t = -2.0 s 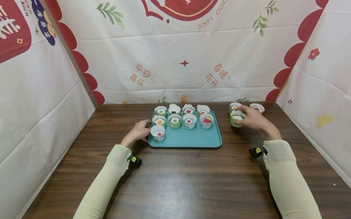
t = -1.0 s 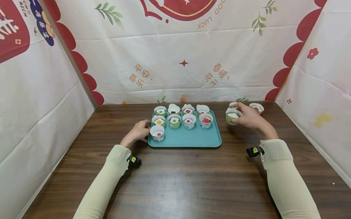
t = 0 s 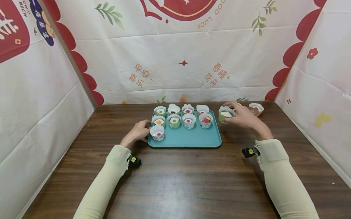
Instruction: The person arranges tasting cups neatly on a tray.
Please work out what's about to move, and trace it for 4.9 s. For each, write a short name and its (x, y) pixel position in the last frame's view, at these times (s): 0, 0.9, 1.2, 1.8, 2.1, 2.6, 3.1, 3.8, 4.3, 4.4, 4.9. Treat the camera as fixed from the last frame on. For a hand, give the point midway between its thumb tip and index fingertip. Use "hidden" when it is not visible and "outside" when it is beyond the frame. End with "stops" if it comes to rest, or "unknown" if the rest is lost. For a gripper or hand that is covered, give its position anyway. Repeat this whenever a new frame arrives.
green paper cup with white sushi: (227, 115) (217, 117) (213, 118) (207, 119) (204, 120) (192, 121) (180, 124) (175, 130) (175, 133) stops
right hand: (229, 113) (218, 116) (215, 116) (209, 117) (206, 117) (194, 120) (182, 123) (176, 129) stops

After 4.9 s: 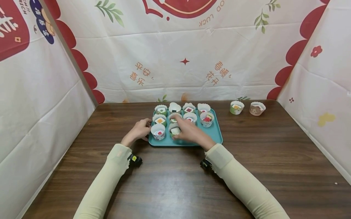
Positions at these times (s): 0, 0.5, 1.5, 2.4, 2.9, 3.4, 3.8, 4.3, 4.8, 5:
right hand: (176, 127) (180, 127) (179, 127) (183, 122) (196, 110) (215, 102) (233, 99) (242, 107) (243, 112) (243, 113)

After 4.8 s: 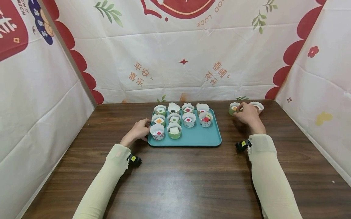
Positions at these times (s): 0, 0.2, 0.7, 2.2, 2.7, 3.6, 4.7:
green paper cup with orange-centered sushi: (235, 109) (236, 110) (236, 113) (236, 111) (233, 108) (220, 105) (202, 117)
right hand: (242, 111) (242, 113) (242, 116) (244, 106) (239, 105) (225, 103) (204, 116)

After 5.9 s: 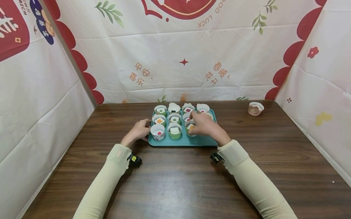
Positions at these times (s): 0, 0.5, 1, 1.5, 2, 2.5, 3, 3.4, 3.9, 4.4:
right hand: (195, 125) (194, 126) (194, 125) (194, 126) (194, 126) (194, 122) (207, 110) (224, 102) (250, 101) (255, 109)

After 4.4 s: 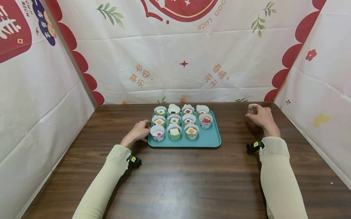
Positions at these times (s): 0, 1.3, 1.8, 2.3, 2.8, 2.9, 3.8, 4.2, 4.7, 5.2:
brown paper cup with red-centered sushi: (254, 110) (252, 114) (251, 116) (252, 116) (252, 116) (252, 116) (250, 115) (245, 113) (236, 110) (226, 114)
right hand: (255, 110) (256, 117) (255, 118) (256, 116) (258, 113) (257, 113) (255, 112) (249, 109) (240, 108) (227, 112)

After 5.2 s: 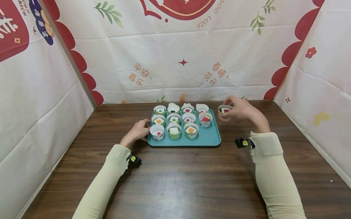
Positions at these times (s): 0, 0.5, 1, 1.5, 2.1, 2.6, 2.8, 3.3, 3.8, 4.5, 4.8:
brown paper cup with red-centered sushi: (225, 113) (213, 120) (207, 126) (206, 129) stops
right hand: (227, 111) (216, 119) (209, 126) (208, 128) (209, 129) (208, 128) (210, 123) (229, 114) (237, 114) (234, 115) (233, 113)

